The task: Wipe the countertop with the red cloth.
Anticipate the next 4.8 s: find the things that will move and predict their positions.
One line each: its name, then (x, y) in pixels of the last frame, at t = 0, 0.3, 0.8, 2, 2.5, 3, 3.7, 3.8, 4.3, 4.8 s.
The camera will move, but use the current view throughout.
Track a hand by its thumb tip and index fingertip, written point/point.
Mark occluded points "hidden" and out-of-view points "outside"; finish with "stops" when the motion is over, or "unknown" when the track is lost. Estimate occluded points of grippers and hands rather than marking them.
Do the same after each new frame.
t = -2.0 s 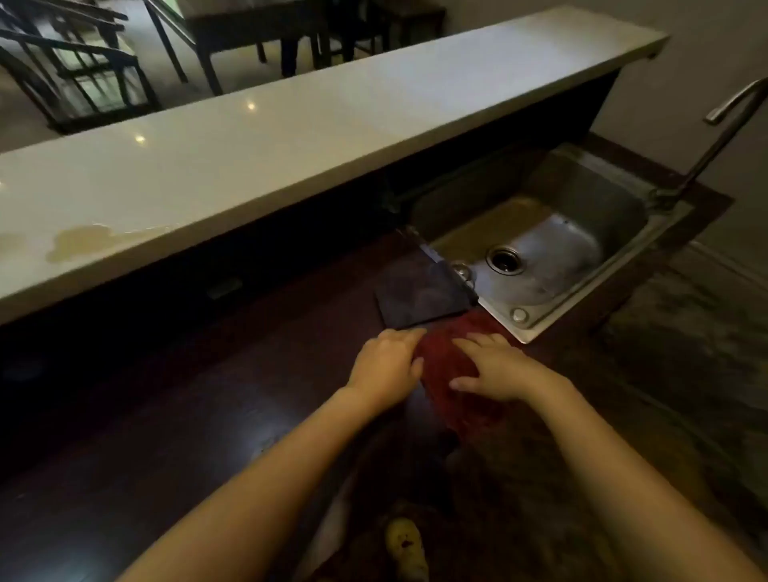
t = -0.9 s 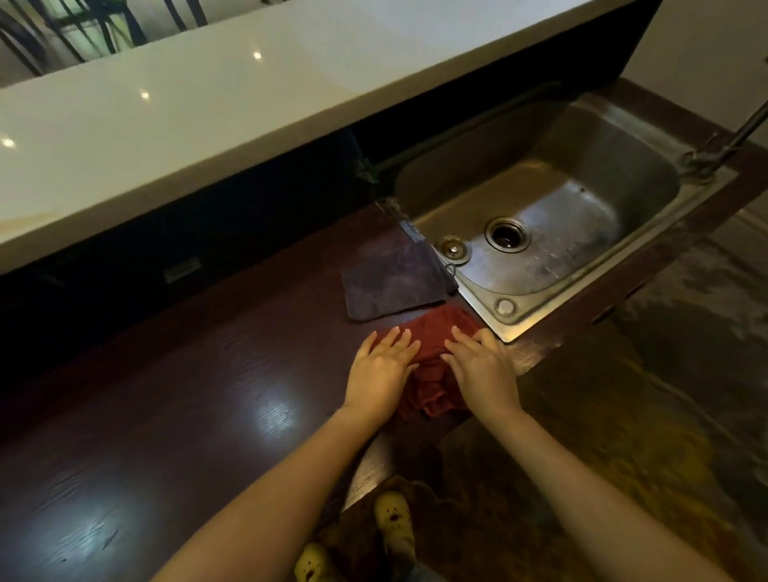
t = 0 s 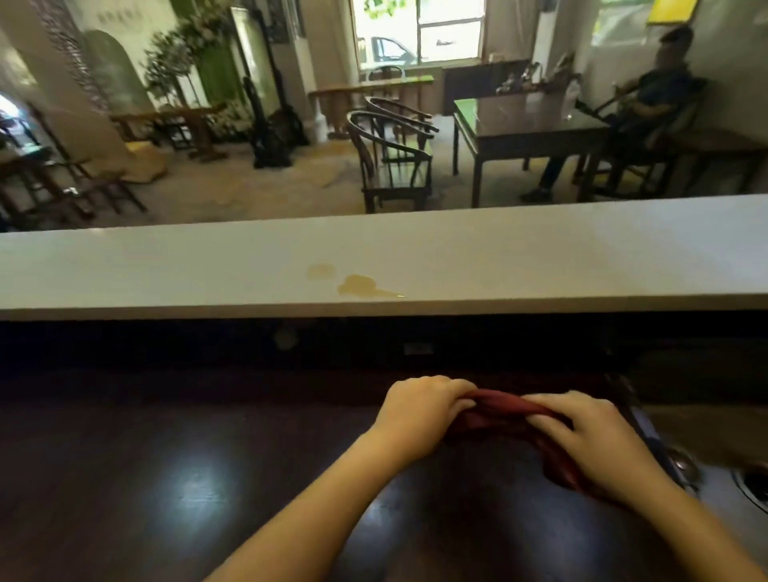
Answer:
red cloth: (504, 418) (413, 315) (350, 235) (281, 275) (218, 271) (248, 269) (233, 262) (208, 266) (210, 281) (227, 296)
left hand: (477, 394)/(481, 380) (382, 296)/(391, 288) (328, 224)/(343, 218) (177, 271)/(184, 260) (158, 272)/(165, 260) (164, 272)/(166, 262) (164, 271)/(166, 261) (161, 269)/(166, 261) (180, 284)/(185, 260) (216, 310)/(226, 289)
right hand: (528, 420)/(513, 399) (439, 304)/(423, 300) (372, 223)/(362, 221) (257, 274)/(262, 258) (187, 278)/(192, 264) (220, 272)/(229, 260) (203, 258)/(214, 248) (175, 266)/(185, 258) (169, 303)/(175, 273) (247, 300)/(230, 288)

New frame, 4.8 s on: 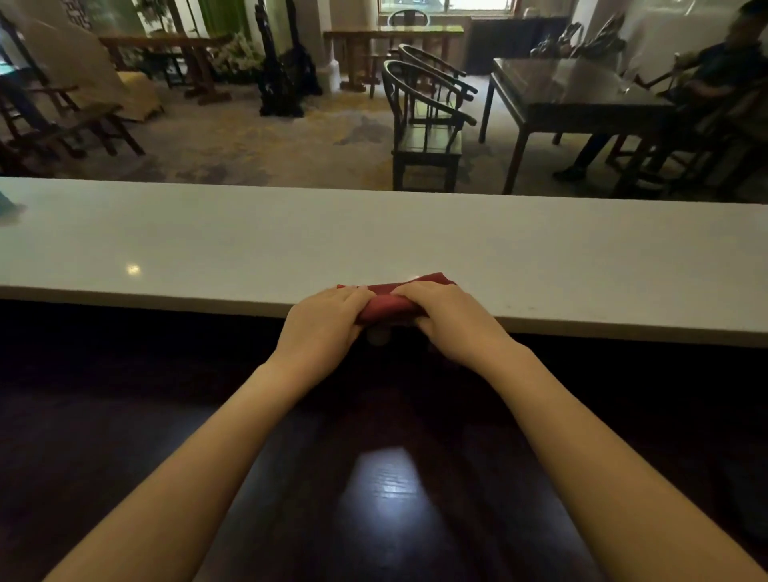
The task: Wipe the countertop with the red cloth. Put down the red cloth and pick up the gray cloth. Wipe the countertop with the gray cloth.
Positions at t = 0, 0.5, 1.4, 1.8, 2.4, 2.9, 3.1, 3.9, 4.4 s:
red cloth: (390, 302) (721, 439) outside outside outside outside outside hidden hidden
gray cloth with a loop: hidden outside outside outside outside outside outside (522, 270) (563, 283)
left hand: (366, 317)/(375, 289) (686, 428)/(680, 402) outside outside outside/(763, 473) outside (762, 423)/(755, 369) (509, 277)/(505, 249) (545, 290)/(543, 264)
right hand: (414, 309)/(386, 290) (731, 457)/(706, 412) outside outside outside outside outside (537, 276)/(527, 247) (564, 268)/(561, 248)

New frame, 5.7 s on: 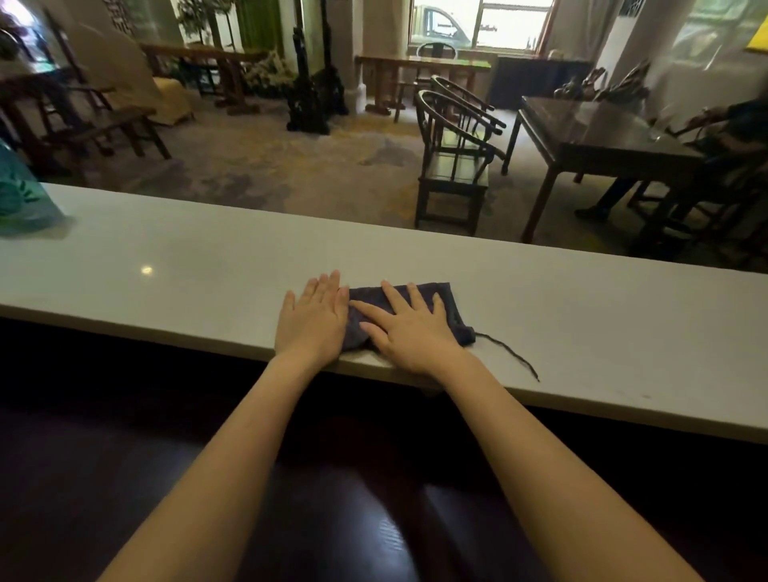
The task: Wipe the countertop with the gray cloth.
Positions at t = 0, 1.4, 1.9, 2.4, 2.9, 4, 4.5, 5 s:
gray cloth with a loop: (398, 314) (414, 293) (484, 316) (623, 342) (535, 359) (306, 311) (288, 308) (346, 335)
left hand: (347, 310)/(337, 273) (289, 291)/(270, 269) (403, 321)/(372, 288) (462, 333)/(436, 299) (448, 326)/(433, 298) (244, 299)/(246, 272) (237, 291)/(246, 260) (327, 362)/(331, 306)
right hand: (361, 319)/(351, 295) (384, 294)/(376, 275) (450, 312)/(443, 289) (585, 333)/(575, 309) (495, 359)/(486, 326) (263, 309)/(269, 283) (244, 312)/(256, 281) (339, 361)/(346, 305)

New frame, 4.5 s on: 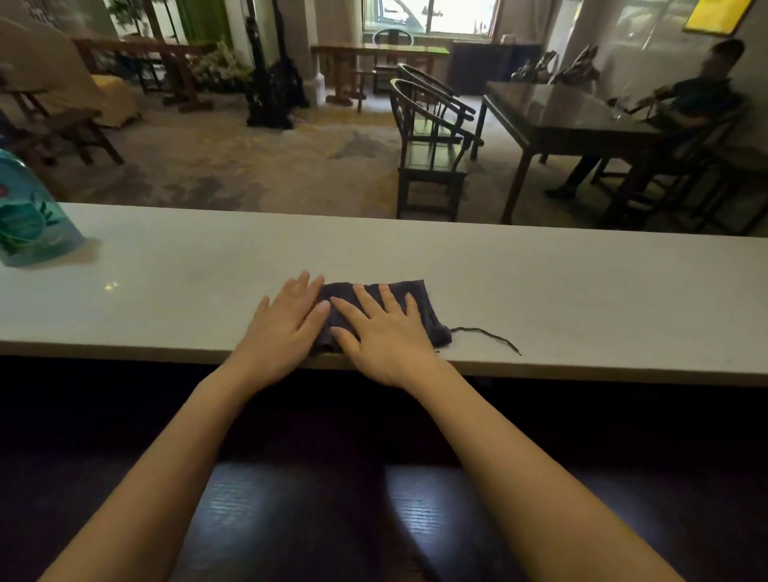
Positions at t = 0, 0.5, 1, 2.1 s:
gray cloth with a loop: (374, 314) (444, 335) (698, 365) outside
left hand: (325, 303)/(321, 269) (430, 365)/(421, 308) (685, 386)/(675, 342) outside
right hand: (335, 324)/(333, 290) (444, 362)/(439, 305) (717, 384)/(697, 342) outside

